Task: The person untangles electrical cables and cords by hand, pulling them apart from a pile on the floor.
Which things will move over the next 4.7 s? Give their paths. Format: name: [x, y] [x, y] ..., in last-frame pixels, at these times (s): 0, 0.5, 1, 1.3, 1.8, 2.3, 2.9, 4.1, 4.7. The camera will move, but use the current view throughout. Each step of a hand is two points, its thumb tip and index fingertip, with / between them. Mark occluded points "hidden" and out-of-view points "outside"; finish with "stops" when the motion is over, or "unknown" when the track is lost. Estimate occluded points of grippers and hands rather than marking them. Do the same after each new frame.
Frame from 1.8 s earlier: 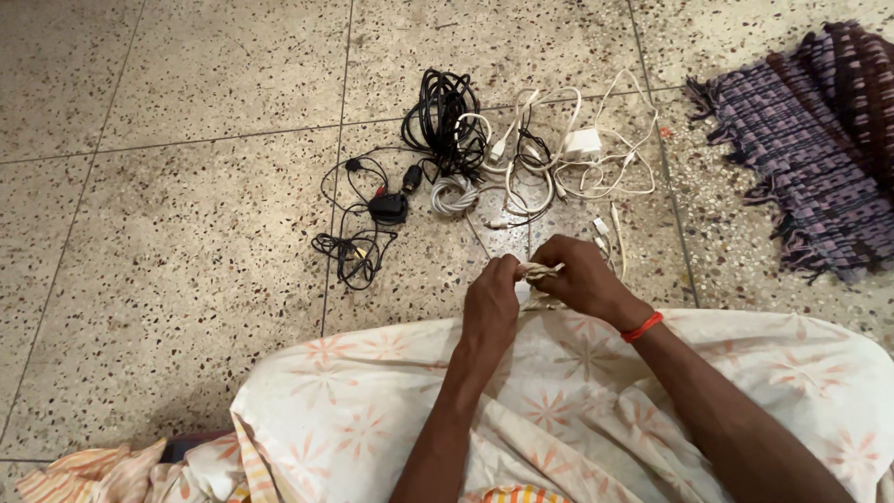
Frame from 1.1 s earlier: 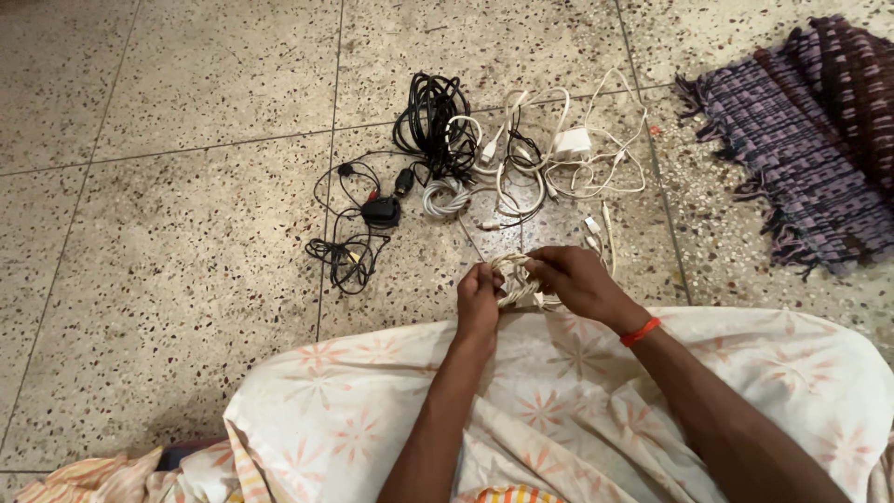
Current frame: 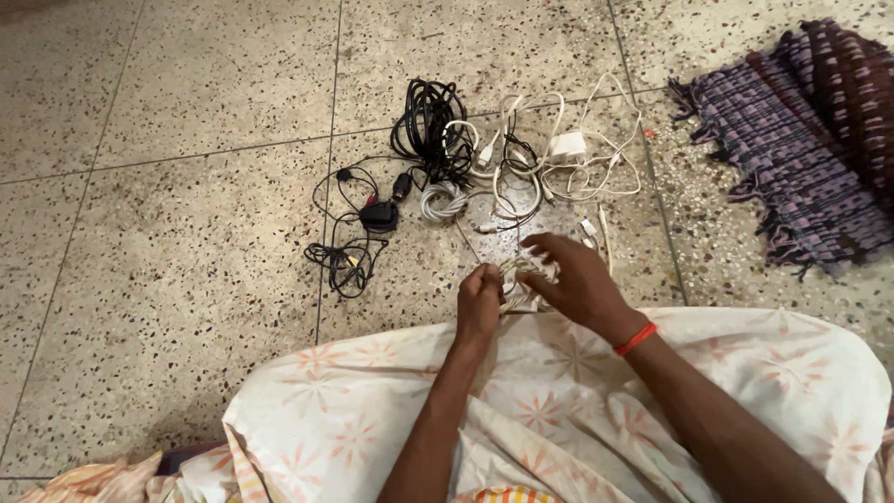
left hand: [492, 267]/[501, 287] [497, 265]/[504, 280] [493, 261]/[496, 272] stops
right hand: [523, 276]/[526, 251] [519, 290]/[525, 283] [515, 291]/[530, 288] [515, 274]/[518, 275] [536, 299]/[559, 292] [523, 273]/[531, 268] [524, 263]/[522, 272] [522, 288]/[506, 272] [501, 285]/[516, 260]

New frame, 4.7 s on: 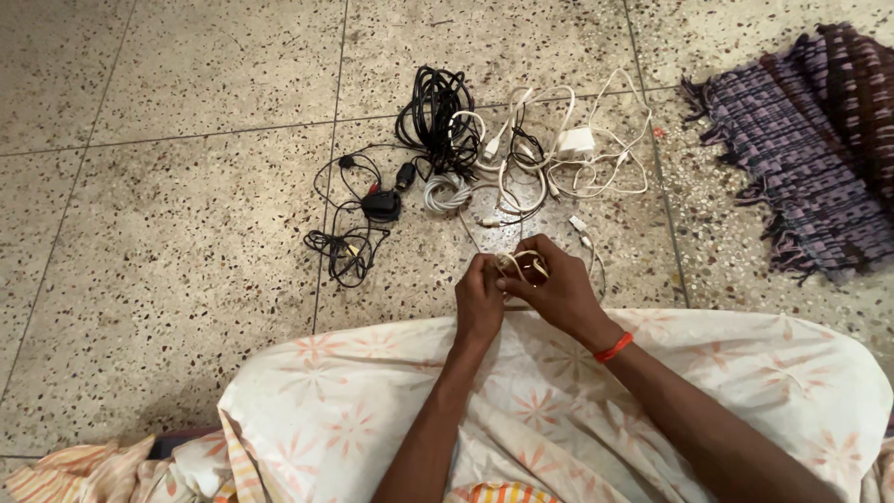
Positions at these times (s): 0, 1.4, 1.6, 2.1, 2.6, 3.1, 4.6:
left hand: [492, 260]/[497, 266] [489, 256]/[492, 266] [488, 254]/[490, 271] [516, 265]/[506, 280] [499, 258]/[492, 264] [500, 267]/[510, 255] [515, 270]/[516, 261]
right hand: [506, 283]/[522, 258] [560, 262]/[562, 248] [553, 246]/[542, 230] [549, 247]/[539, 242] [518, 281]/[531, 280] [526, 279]/[530, 267] [540, 281]/[531, 248]

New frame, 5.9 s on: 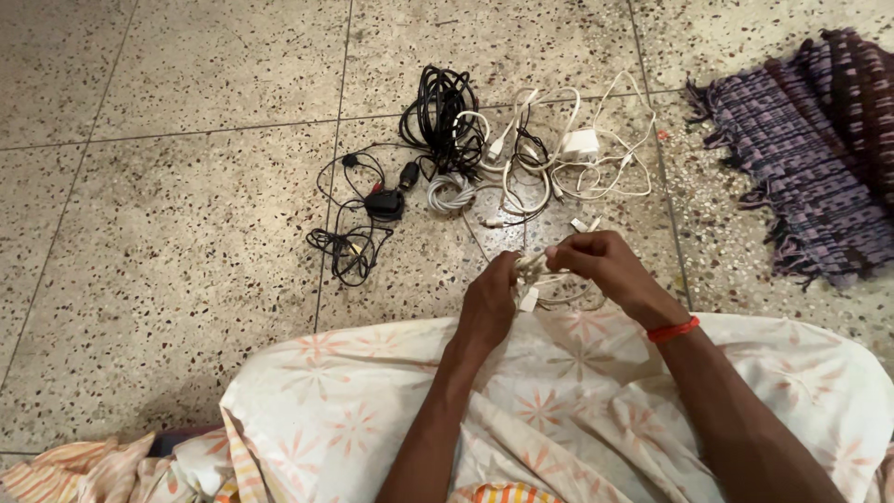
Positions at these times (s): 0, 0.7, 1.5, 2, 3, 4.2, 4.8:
coiled white charger cable: [534, 277] [529, 278] [525, 276] [521, 274] stops
left hand: [512, 280]/[516, 262] [516, 276]/[510, 273] [507, 265]/[503, 265] [511, 266]/[504, 267] [509, 268]/[502, 275] [499, 259]/[501, 270] [506, 263]/[502, 251]
right hand: [550, 255]/[557, 273] [558, 286]/[526, 248] [622, 233]/[586, 215] [570, 241]/[570, 211] [643, 189]/[651, 194] [514, 281]/[524, 260] [526, 265]/[524, 267]

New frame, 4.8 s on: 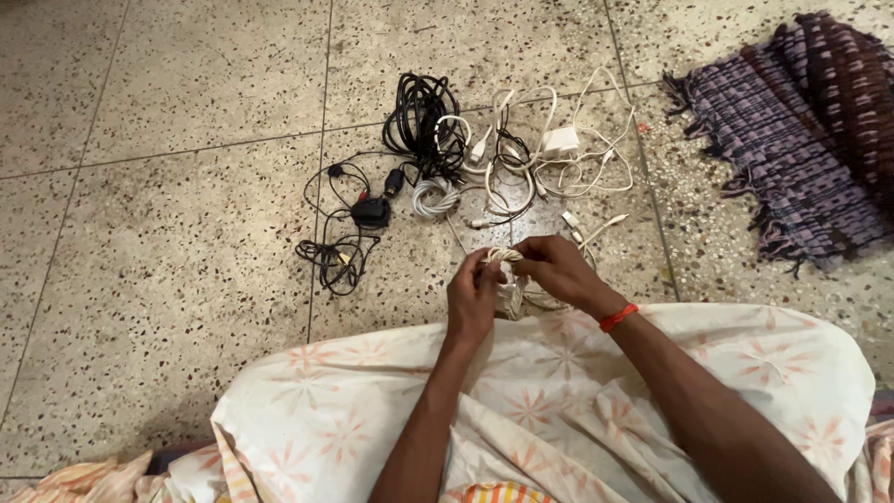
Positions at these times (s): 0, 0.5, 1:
right hand: [515, 265]/[513, 267] [514, 257]/[516, 223] [517, 273]/[518, 233]

